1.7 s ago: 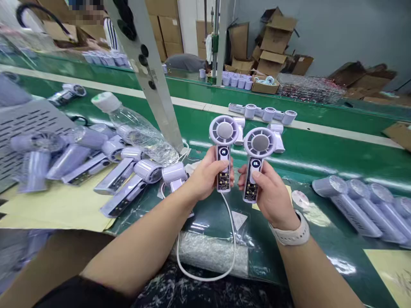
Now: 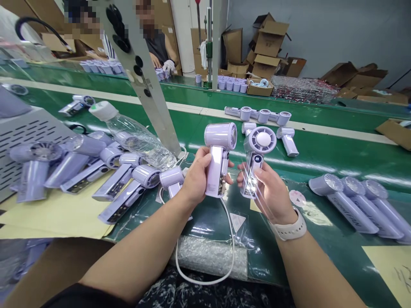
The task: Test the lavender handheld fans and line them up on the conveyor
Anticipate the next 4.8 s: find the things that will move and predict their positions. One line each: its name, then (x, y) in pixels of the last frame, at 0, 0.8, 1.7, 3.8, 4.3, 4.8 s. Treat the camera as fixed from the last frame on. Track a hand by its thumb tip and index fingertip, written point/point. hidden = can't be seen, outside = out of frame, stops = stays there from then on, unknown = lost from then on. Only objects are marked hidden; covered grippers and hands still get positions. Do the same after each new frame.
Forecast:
lavender handheld fan: (218, 158) (228, 165) (223, 171) (203, 196) (405, 167) outside
lavender handheld fan: (256, 161) (258, 158) (263, 175) (334, 179) outside outside
left hand: (217, 154)/(215, 154) (227, 160)/(219, 160) (226, 159)/(237, 169) (186, 174)/(206, 147) (239, 183)/(241, 162) (240, 186)/(244, 173)
right hand: (254, 168)/(246, 168) (263, 165)/(251, 166) (268, 164)/(251, 176) (304, 210)/(304, 151) (396, 187)/outside (337, 151)/(340, 148)

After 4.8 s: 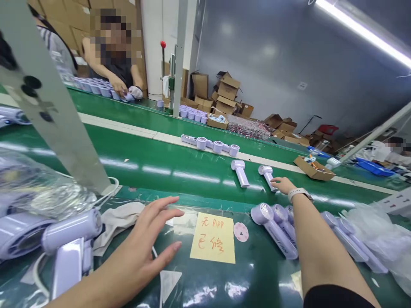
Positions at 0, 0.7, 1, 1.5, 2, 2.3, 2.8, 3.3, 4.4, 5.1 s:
lavender handheld fan: (240, 173) (176, 188) (117, 199) (44, 216) (30, 228) outside outside (1, 229) (18, 274) (122, 207)
lavender handheld fan: (268, 177) (178, 185) (102, 215) (58, 213) (26, 225) (40, 215) outside (38, 215) (134, 239) (167, 228)
white charging cable: (156, 261) (156, 261) (156, 261) hidden hidden hidden outside outside stops
left hand: (175, 236)/(181, 217) (153, 206)/(177, 204) (117, 182)/(144, 192) (14, 190)/(106, 202) outside/(105, 211) outside/(89, 213) outside/(97, 228) outside/(86, 212) (10, 216)/(110, 247) (143, 227)/(150, 197)
right hand: (273, 182)/(275, 179) (184, 207)/(199, 194) (158, 215)/(158, 238) (109, 263)/(122, 270) (118, 256)/(120, 277) (110, 277)/(101, 302) (136, 244)/(134, 271) (118, 243)/(102, 226) (169, 200)/(167, 225) (180, 229)/(182, 215)

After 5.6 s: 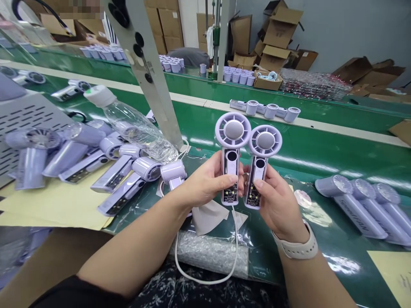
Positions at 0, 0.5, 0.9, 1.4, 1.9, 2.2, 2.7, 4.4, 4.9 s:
lavender handheld fan: (231, 157) (225, 152) (232, 158) (230, 159) (235, 165) (238, 164) (231, 163) (184, 186) (269, 175)
lavender handheld fan: (260, 165) (264, 168) (264, 167) (264, 166) (268, 173) (267, 168) (273, 174) (358, 235) (293, 170)
left hand: (243, 179)/(239, 167) (236, 164)/(231, 154) (241, 166)/(236, 166) (241, 166)/(236, 163) (228, 156)/(226, 158) (240, 165)/(237, 158) (232, 163)/(237, 155) (160, 142)/(205, 134) (227, 193)/(226, 162)
right hand: (253, 177)/(248, 162) (257, 172)/(251, 172) (259, 170)/(252, 170) (261, 170)/(253, 170) (283, 162)/(260, 159) (279, 162)/(263, 166) (283, 165)/(272, 168) (338, 205)/(323, 166) (280, 191)/(303, 150)

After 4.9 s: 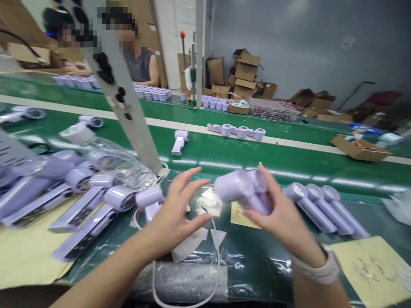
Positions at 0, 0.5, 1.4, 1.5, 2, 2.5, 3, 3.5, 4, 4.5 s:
lavender handheld fan: (95, 221) (95, 221) (145, 182) (169, 174) (156, 176) (152, 181) (148, 184) (138, 184) (134, 179) (191, 208)
lavender handheld fan: (180, 142) (180, 142) (175, 161) (184, 183) (169, 169) (165, 175) (162, 176) (160, 174) (153, 170) (203, 212)
white charging cable: (189, 305) (189, 305) (189, 305) (189, 305) outside outside outside outside outside outside
pale wiping cloth: (191, 244) (191, 244) (191, 244) (191, 244) (191, 244) (191, 244) (191, 244) (191, 244) (192, 229) (233, 192)
left hand: (203, 211)/(201, 182) (115, 215)/(114, 199) (139, 167)/(171, 169) (160, 154)/(186, 163) (133, 161)/(173, 170) (132, 167)/(176, 181) (125, 172)/(172, 184) (116, 174)/(167, 185) (111, 169)/(163, 180) (175, 187)/(203, 219)
right hand: (248, 204)/(265, 166) (348, 176)/(369, 175) (195, 182)/(190, 175) (202, 191)/(199, 175) (185, 216)/(186, 219) (185, 213)/(186, 230) (182, 217)/(182, 232) (190, 210)/(193, 232) (193, 218)/(192, 216) (226, 188)/(230, 169)

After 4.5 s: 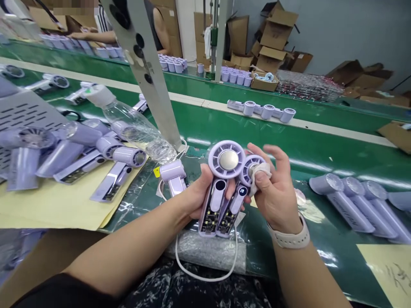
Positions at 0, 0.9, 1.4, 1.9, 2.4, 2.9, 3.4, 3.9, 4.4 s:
lavender handheld fan: (220, 187) (214, 164) (212, 154) (217, 157) (212, 155) (218, 157) (217, 164) (223, 160) (219, 164)
lavender handheld fan: (241, 193) (257, 158) (253, 163) (254, 164) (250, 168) (251, 165) (253, 169) (256, 168) (266, 175)
right hand: (256, 170)/(260, 149) (245, 178)/(245, 159) (250, 173)/(242, 168) (249, 173)/(243, 167) (245, 175)/(240, 171) (247, 171)/(243, 168) (266, 162)/(241, 171) (266, 166)/(252, 167) (278, 168)/(266, 167)

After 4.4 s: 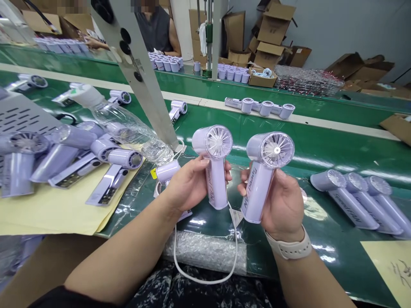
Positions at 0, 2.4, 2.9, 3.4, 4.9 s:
lavender handheld fan: (215, 164) (235, 174) hidden hidden hidden
lavender handheld fan: (263, 174) (253, 193) hidden hidden hidden
lavender handheld fan: (170, 178) (170, 178) (170, 178) (170, 178) (193, 171)
white charging cable: (206, 281) (206, 281) (206, 281) (206, 281) (219, 275)
left hand: (215, 160)/(222, 158) (252, 197)/(233, 153) (147, 139)/(92, 103) (170, 180)/(156, 158) (189, 165)/(204, 165)
right hand: (275, 166)/(263, 165) (237, 208)/(254, 150) unknown

